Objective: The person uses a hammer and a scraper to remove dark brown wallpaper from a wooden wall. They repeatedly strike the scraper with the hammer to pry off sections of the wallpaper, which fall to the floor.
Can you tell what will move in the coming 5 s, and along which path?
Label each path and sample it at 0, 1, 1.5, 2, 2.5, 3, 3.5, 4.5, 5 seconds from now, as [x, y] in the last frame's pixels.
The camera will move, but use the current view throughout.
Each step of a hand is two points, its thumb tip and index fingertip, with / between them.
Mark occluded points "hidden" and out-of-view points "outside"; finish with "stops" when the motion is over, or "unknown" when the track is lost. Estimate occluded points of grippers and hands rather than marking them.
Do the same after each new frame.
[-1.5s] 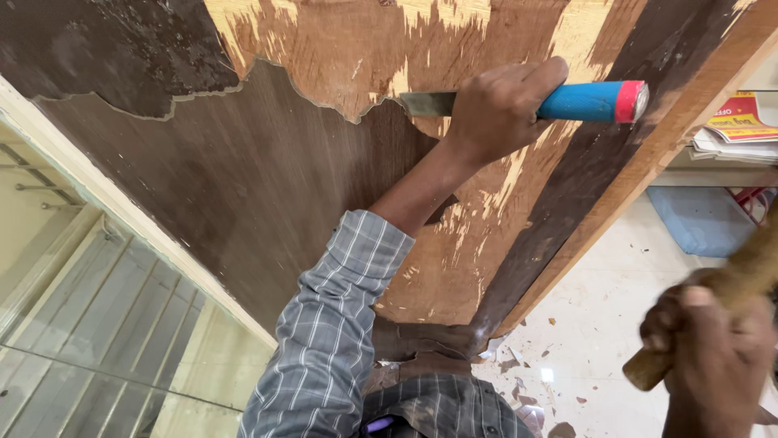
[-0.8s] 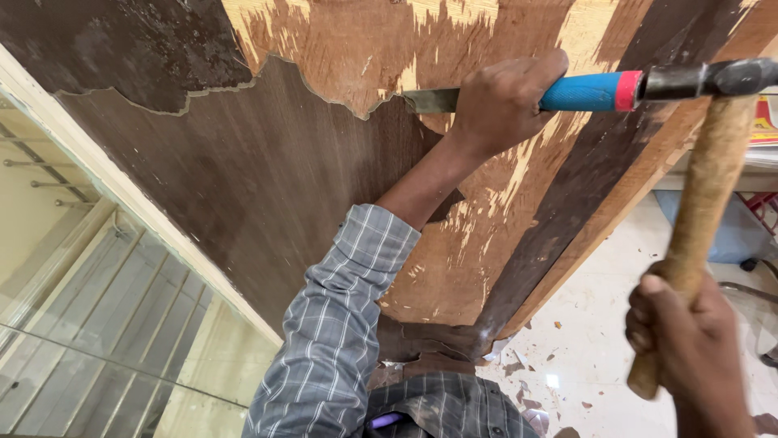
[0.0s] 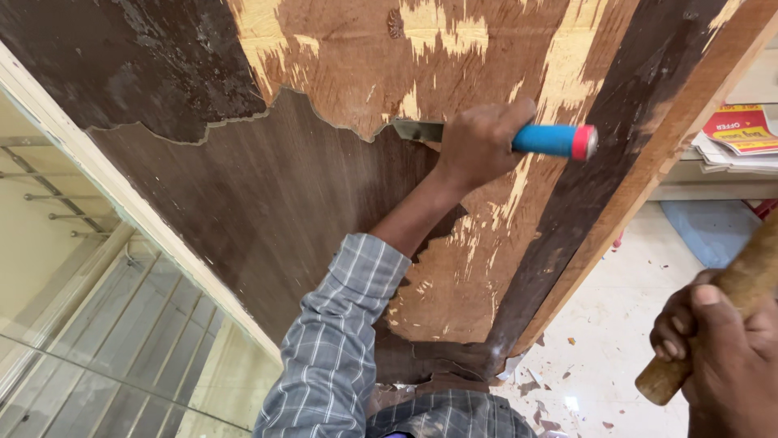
blue-handled chisel scraper: [511, 136] [517, 146] [517, 135] [510, 123] [504, 121] [502, 120] [501, 116] [489, 169] [500, 151]
wooden-handled ball-peen hammer: [751, 274] [725, 227] [652, 250] [683, 245] [748, 241] [763, 231] [630, 231] [642, 274] [716, 279]
left hand: [529, 122]/[522, 119] [544, 133]/[539, 131] [543, 125]/[536, 118] [540, 113]/[528, 111] [528, 108]/[522, 105] [523, 114]/[517, 109] [521, 108]/[512, 105] [520, 146]/[510, 155] [520, 135]/[513, 137]
right hand: [703, 289]/[700, 303] [660, 293]/[653, 304] [612, 313]/[610, 317] [645, 297]/[636, 306] [680, 284]/[670, 292] [666, 273]/[655, 282] [597, 278]/[596, 290] [606, 316]/[603, 326] [648, 315]/[639, 317]

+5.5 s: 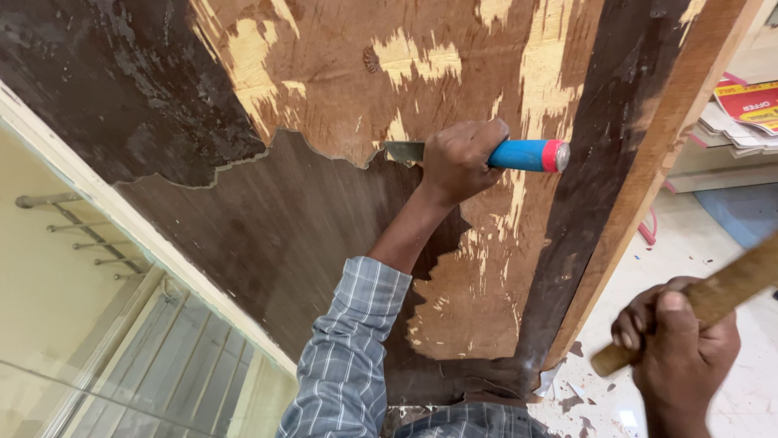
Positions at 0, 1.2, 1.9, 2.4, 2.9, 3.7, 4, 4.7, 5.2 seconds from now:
blue-handled chisel scraper: [487, 155] [488, 142] [492, 191] [490, 202] [492, 177] [489, 155] [490, 156] [478, 171] [444, 242]
wooden-handled ball-peen hammer: [739, 280] [708, 233] [687, 263] [650, 277] [666, 294] [709, 285] [722, 269] [641, 259] [621, 277]
left hand: [504, 139]/[498, 137] [502, 129]/[495, 126] [513, 192]/[507, 179] [510, 200]/[509, 191] [519, 167]/[516, 159] [509, 141]/[505, 139] [508, 146]/[502, 140] [490, 152]/[489, 151] [459, 236]/[456, 231]
right hand: [657, 293]/[645, 301] [649, 292]/[648, 298] [630, 304]/[625, 309] [587, 323]/[579, 329] [583, 322]/[580, 329] [635, 302]/[634, 311] [661, 310]/[656, 310] [600, 311]/[599, 318] [581, 326]/[580, 330]

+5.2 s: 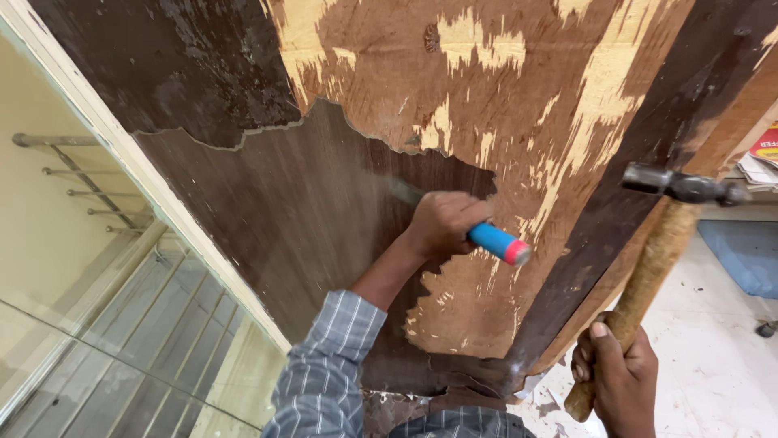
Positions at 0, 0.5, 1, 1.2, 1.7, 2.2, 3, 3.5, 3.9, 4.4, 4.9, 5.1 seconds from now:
blue-handled chisel scraper: [468, 229] [509, 175] [512, 164] [514, 158] [513, 158] [512, 156] [519, 178] [464, 244] [477, 369] [456, 352] [485, 182] [536, 129]
wooden-handled ball-peen hammer: [644, 280] [679, 292] [731, 333] [631, 269] [647, 266] [710, 281] [692, 283] [616, 305] [515, 329] [501, 344] [518, 340] [522, 337]
left hand: [483, 224]/[482, 218] [533, 164]/[528, 156] [532, 150]/[531, 144] [531, 144]/[528, 142] [530, 144]/[527, 142] [529, 141]/[525, 141] [536, 165]/[531, 165] [478, 247]/[481, 233] [483, 378]/[484, 356] [473, 361]/[465, 346] [519, 215]/[510, 178] [562, 157]/[562, 105]
right hand: [598, 325]/[596, 329] [625, 331]/[619, 335] [666, 333]/[653, 343] [583, 322]/[584, 329] [603, 320]/[603, 326] [646, 311]/[639, 317] [636, 324]/[630, 329] [584, 341]/[580, 346] [512, 379]/[511, 377] [506, 391]/[513, 386] [517, 389]/[525, 391] [519, 388]/[527, 390]

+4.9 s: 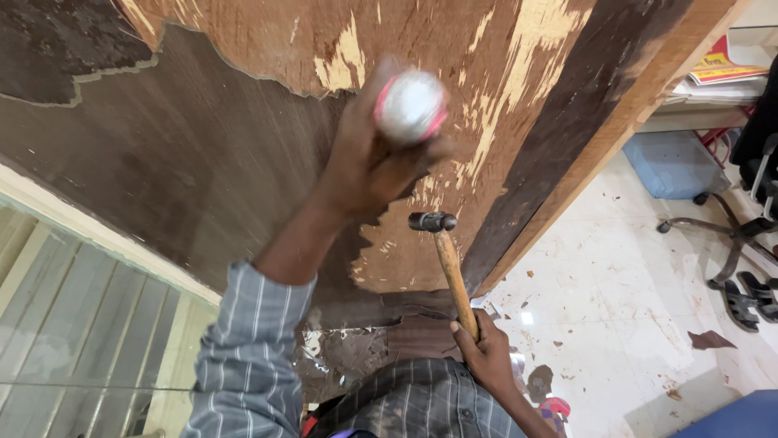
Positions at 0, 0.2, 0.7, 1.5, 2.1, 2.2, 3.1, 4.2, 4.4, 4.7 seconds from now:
blue-handled chisel scraper: [401, 116] [459, 38] [471, 22] [484, 11] [473, 33] [473, 41] [475, 57] [450, 86] [434, 88] [413, 96]
wooden-handled ball-peen hammer: [453, 277] [457, 274] [557, 229] [618, 162] [698, 73] [765, 60] hidden [626, 117] [724, 116] [600, 122]
left hand: [444, 155]/[432, 108] [491, 76]/[490, 3] [492, 59]/outside [510, 50]/outside [500, 66]/[490, 6] [496, 75]/[488, 17] [497, 86]/[489, 37] [474, 116]/[460, 64] [459, 118]/[440, 63] [436, 125]/[412, 69]
right hand: [454, 324]/[461, 324] [456, 323]/[463, 322] [534, 274]/[531, 275] [697, 185]/[701, 180] [675, 197]/[684, 192] [672, 199]/[681, 193] [664, 205]/[678, 200] [649, 223]/[673, 237] [677, 193]/[689, 205] [614, 218]/[633, 227]

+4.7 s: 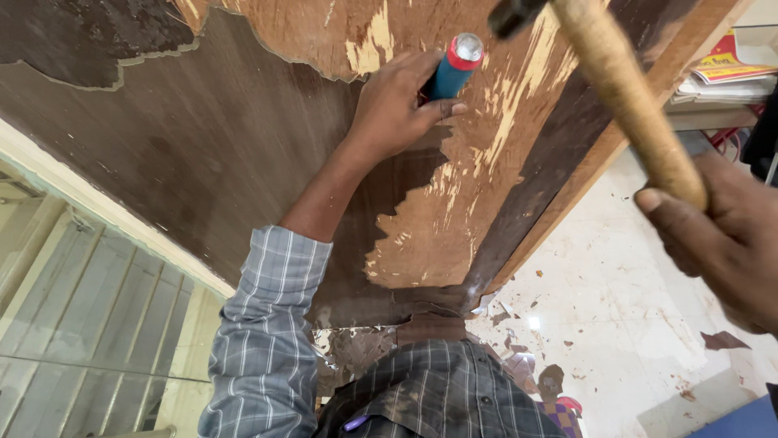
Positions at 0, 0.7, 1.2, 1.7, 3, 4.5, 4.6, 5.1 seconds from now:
blue-handled chisel scraper: [446, 82] [395, 115] [380, 124] [373, 144] [369, 164] [484, 243] [490, 236] [529, 195]
wooden-handled ball-peen hammer: [630, 103] [513, 121] [500, 124] [466, 134] [431, 149] [623, 235] [629, 237] [657, 251]
left hand: [468, 109]/[446, 56] [416, 130]/[398, 93] [399, 134]/[386, 104] [391, 153]/[377, 130] [385, 168]/[371, 153] [503, 260]/[515, 243] [516, 255]/[523, 237] [571, 195]/[555, 183]
right hand: [642, 193]/[659, 202] [569, 195]/[605, 175] [558, 199]/[602, 186] [540, 201]/[585, 190] [491, 192]/[545, 162] [610, 287]/[606, 287] [612, 291]/[608, 292] [630, 302]/[618, 304]

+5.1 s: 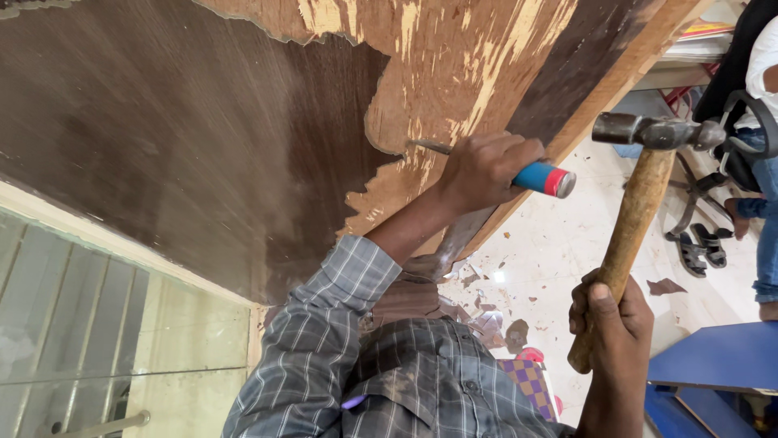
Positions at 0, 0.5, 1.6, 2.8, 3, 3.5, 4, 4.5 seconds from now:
blue-handled chisel scraper: [504, 170] [507, 153] [482, 210] [505, 164] [503, 162] [463, 169] [478, 176] [481, 172]
wooden-handled ball-peen hammer: [630, 231] [661, 238] [598, 268] [628, 281] [620, 271] [560, 266] [623, 269] [649, 280]
left hand: [548, 171]/[532, 158] [544, 149]/[528, 137] [508, 216]/[508, 201] [536, 169]/[524, 154] [535, 168]/[522, 151] [497, 178]/[487, 160] [510, 181]/[499, 169] [523, 178]/[502, 164]
right hand: [600, 283]/[588, 284] [606, 295]/[594, 290] [568, 315]/[561, 317] [569, 311]/[565, 311] [582, 307]/[576, 308] [538, 302]/[536, 307] [576, 307]/[569, 310] [595, 313]/[587, 312]

